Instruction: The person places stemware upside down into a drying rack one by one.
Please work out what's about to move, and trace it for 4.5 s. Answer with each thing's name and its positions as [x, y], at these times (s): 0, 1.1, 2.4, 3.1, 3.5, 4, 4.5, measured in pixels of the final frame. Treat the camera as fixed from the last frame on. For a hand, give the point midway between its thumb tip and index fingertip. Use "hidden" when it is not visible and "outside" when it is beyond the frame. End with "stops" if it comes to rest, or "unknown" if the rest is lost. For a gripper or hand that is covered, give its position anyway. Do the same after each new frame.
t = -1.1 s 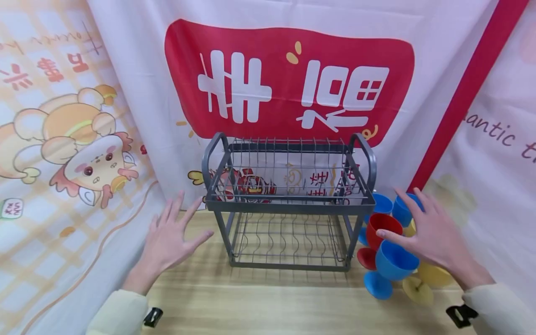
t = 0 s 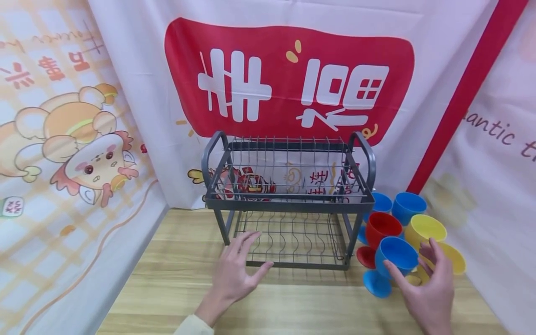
blue plastic goblet: [391, 262] [391, 264] [342, 264] [307, 264] [301, 264] [298, 263] [297, 256]
left hand: [263, 246] [321, 247] [311, 251] [283, 253] [280, 251] stops
right hand: [403, 248] [395, 258] [337, 260] [300, 264] [292, 262] [289, 263] [297, 262]

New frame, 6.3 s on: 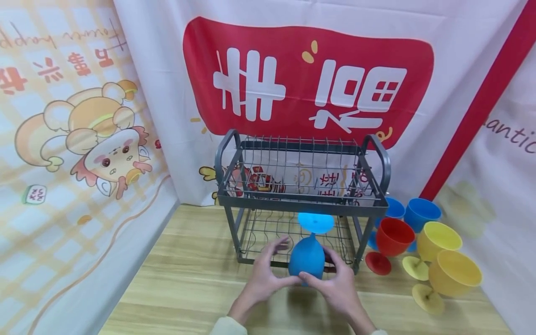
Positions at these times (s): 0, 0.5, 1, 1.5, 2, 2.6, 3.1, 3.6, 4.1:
blue plastic goblet: [308, 252] [312, 257] [334, 264] [387, 267] [420, 233] [434, 176] [385, 146] [347, 140] [342, 154]
left hand: [291, 255] [211, 199] [221, 162] [220, 164] stops
right hand: [305, 255] [310, 257] [332, 265] [383, 268] [415, 237] [422, 183] [380, 152] [343, 146] [339, 157]

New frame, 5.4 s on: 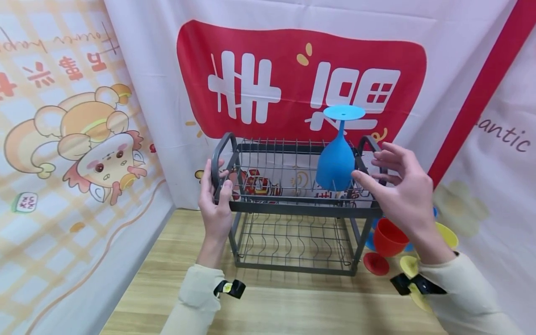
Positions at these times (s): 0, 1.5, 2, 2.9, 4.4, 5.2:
golden yellow plastic goblet: [425, 298] [425, 298] [425, 298] hidden [465, 275] [414, 273]
right hand: [364, 158] [396, 245] [413, 271] unknown

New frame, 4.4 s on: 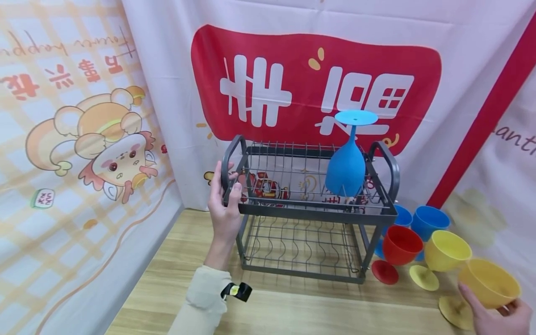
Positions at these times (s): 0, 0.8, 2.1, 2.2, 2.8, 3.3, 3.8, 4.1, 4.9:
golden yellow plastic goblet: [483, 288] [424, 278] [325, 257] [319, 256] [313, 257] [309, 251] [316, 253] [314, 255] [316, 258]
left hand: [226, 172] [225, 174] [289, 239] [294, 241] [298, 247] [291, 244] [295, 250] [299, 259] [307, 263]
right hand: [480, 287] [422, 276] [316, 256] [309, 256] [302, 257] [308, 264] [313, 264] [314, 257] [311, 255]

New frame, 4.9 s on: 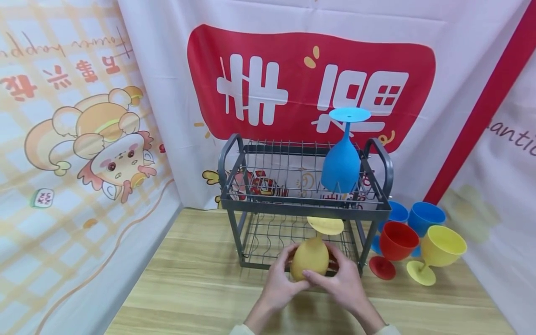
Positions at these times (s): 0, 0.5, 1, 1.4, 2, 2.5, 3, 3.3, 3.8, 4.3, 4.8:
golden yellow plastic goblet: [312, 254] [325, 257] [360, 270] [412, 262] [438, 185] [380, 156] [314, 142] [297, 136] [294, 149] [295, 158] [296, 158]
left hand: [303, 259] [224, 207] [224, 174] stops
right hand: [308, 251] [320, 252] [355, 265] [406, 257] [428, 186] [372, 157] [308, 145] [290, 139] [288, 152] [290, 162] [293, 162]

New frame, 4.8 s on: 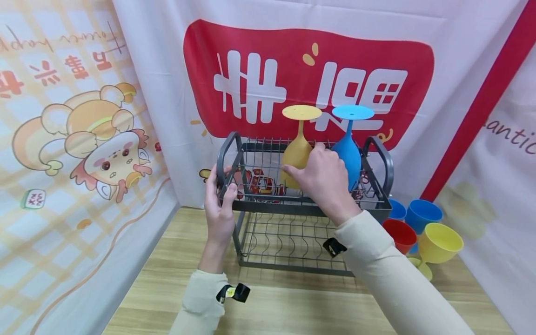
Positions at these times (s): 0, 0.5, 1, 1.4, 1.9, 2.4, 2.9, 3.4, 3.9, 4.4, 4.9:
red plastic goblet: [399, 237] [399, 237] [399, 237] [399, 237] [399, 237] [399, 237] [396, 247] [396, 249] [402, 260] [384, 272] [349, 273]
right hand: [294, 161] [311, 159] [369, 176] [403, 195] [410, 234] [404, 249] [395, 244] [392, 242] [395, 249] [374, 256] [338, 256]

